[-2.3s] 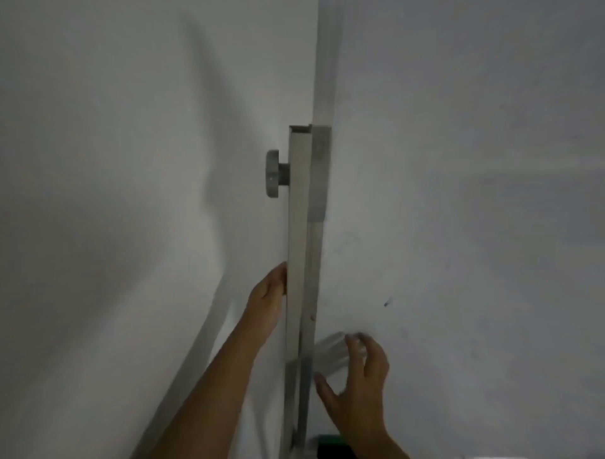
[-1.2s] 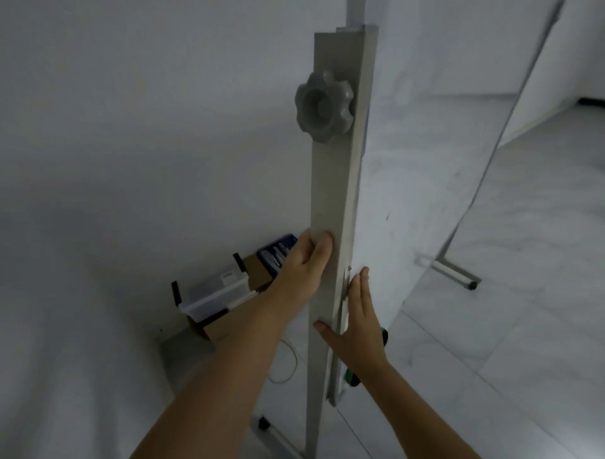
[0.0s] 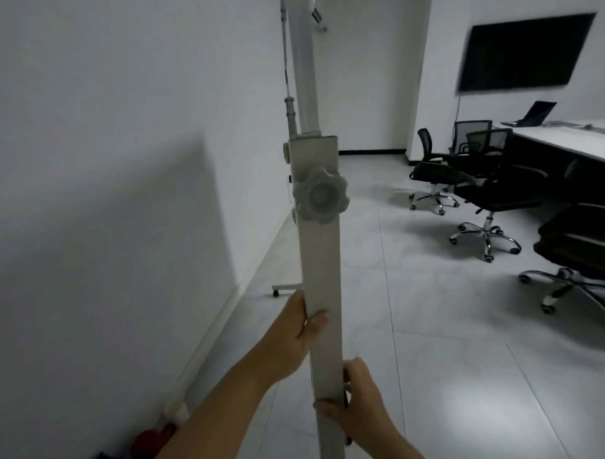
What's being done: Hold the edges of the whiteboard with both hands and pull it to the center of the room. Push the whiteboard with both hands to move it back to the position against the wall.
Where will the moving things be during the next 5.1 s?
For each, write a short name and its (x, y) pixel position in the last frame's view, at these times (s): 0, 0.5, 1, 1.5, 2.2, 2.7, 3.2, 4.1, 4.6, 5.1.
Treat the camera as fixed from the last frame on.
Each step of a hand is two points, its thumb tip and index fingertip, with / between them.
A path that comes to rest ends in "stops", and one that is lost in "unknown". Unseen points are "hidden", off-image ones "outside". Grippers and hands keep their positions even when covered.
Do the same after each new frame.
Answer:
white rolling whiteboard: (312, 208) (273, 170) (271, 142) (277, 135) (286, 122) (295, 116) (307, 113) (322, 108) (330, 106) (336, 104)
green and black eraser: hidden (291, 300) hidden hidden (286, 181) (295, 163) (307, 152) (322, 138) (331, 132) (336, 126)
left hand: (328, 307)/(337, 297) (274, 223)/(279, 215) (269, 185)/(271, 178) (274, 163)/(276, 155) (284, 142)/(288, 141) (293, 133)/(294, 131) (304, 127)/(304, 125) (321, 119)/(321, 119) (329, 117)/(328, 116) (335, 114)/(335, 112)
right hand: (309, 398)/(335, 375) (268, 293)/(284, 279) (270, 236)/(274, 233) (278, 208)/(279, 206) (281, 173)/(287, 168) (290, 160)/(295, 154) (300, 148)/(305, 147) (316, 133)/(321, 133) (323, 130)/(332, 130) (329, 122)/(336, 126)

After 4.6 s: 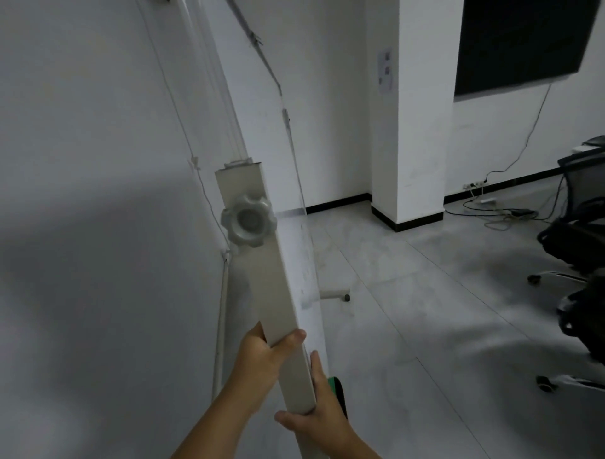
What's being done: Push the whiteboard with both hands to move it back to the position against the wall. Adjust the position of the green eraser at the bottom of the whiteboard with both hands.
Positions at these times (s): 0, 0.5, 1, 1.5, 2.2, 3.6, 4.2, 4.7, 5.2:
white rolling whiteboard: (274, 213) (275, 171) (274, 153) (280, 141) (269, 138) (259, 131) (251, 140) stops
green and black eraser: (337, 397) (293, 247) (284, 207) (281, 183) (263, 172) hidden (249, 162) (241, 165) (240, 164)
left hand: (304, 324)/(296, 324) (283, 215)/(280, 210) (273, 181)/(272, 178) (275, 165)/(276, 163) (254, 156)/(254, 151) (240, 154)/(238, 150) (239, 154)/(235, 150) (230, 154)/(225, 151) (228, 156)/(226, 152)
right hand: (278, 413)/(318, 350) (264, 258)/(289, 250) (260, 209)/(285, 209) (264, 185)/(283, 186) (251, 181)/(264, 175) (244, 170)/(243, 157) (242, 167)/(242, 157) (232, 166)/(233, 156) (232, 164)/(232, 157)

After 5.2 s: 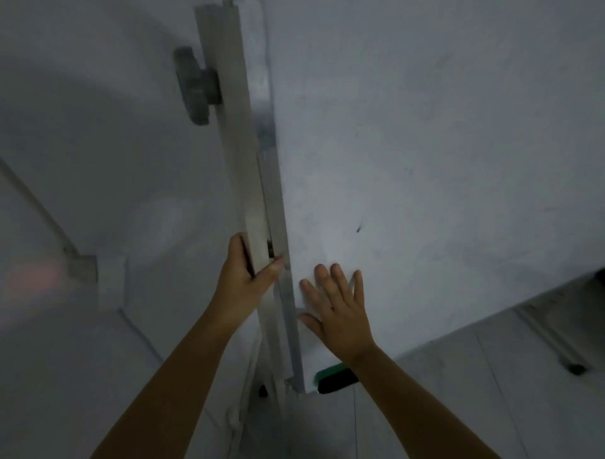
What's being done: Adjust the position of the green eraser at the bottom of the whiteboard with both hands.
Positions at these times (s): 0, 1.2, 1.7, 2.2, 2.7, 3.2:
white rolling whiteboard: (425, 161) (352, 280) (350, 273) (361, 274) (383, 243) (393, 229)
green and black eraser: (338, 378) (348, 384) (351, 374) (366, 372) (375, 369) (375, 369)
left hand: (281, 260)/(270, 244) (335, 395)/(301, 384) (335, 380)/(301, 374) (319, 360)/(314, 354) (327, 357)/(333, 358) (304, 356)/(281, 340)
right hand: (296, 304)/(303, 265) (395, 357)/(374, 361) (400, 345)/(384, 358) (396, 345)/(417, 318) (384, 356)/(411, 321) (379, 357)/(388, 318)

